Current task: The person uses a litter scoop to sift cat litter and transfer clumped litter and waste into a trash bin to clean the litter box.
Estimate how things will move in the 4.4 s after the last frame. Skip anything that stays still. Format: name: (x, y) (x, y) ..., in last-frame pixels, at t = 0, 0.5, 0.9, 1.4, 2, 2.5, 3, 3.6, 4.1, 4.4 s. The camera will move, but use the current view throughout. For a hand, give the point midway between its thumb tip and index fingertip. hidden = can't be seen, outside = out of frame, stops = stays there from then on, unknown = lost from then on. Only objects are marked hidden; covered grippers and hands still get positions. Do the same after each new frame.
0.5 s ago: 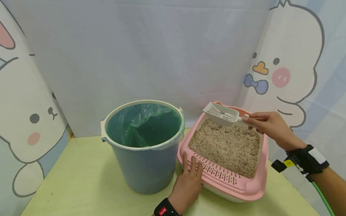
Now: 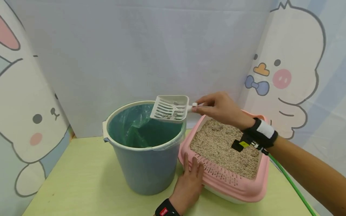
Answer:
white slotted litter scoop: (170, 109) (149, 126) (151, 120) (214, 103) (243, 136) (246, 135) (249, 137) (255, 151) (255, 138) hidden
pink litter box: (225, 153) (225, 153) (225, 153) (225, 153) (225, 153) (226, 153) (231, 152) (238, 153) (238, 152) hidden
left hand: (205, 174) (205, 174) (205, 174) (205, 173) (220, 182) (239, 191) (241, 189) (220, 185) (248, 192) unknown
right hand: (196, 110) (174, 124) (178, 121) (239, 112) (260, 139) (262, 139) (266, 138) (274, 146) (272, 137) unknown

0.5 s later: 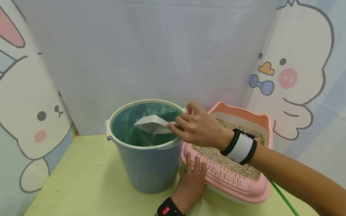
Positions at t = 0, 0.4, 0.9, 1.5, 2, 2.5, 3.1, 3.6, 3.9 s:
white slotted litter scoop: (152, 125) (154, 119) (218, 102) (246, 136) (249, 135) (253, 137) (259, 151) (259, 138) hidden
pink litter box: (228, 154) (228, 154) (228, 154) (228, 154) (229, 153) (234, 152) (242, 154) (241, 152) hidden
left hand: (207, 174) (208, 173) (208, 173) (223, 182) (242, 192) (244, 190) (223, 185) (251, 193) unknown
right hand: (177, 124) (181, 120) (244, 112) (264, 139) (266, 139) (270, 139) (278, 147) (276, 138) unknown

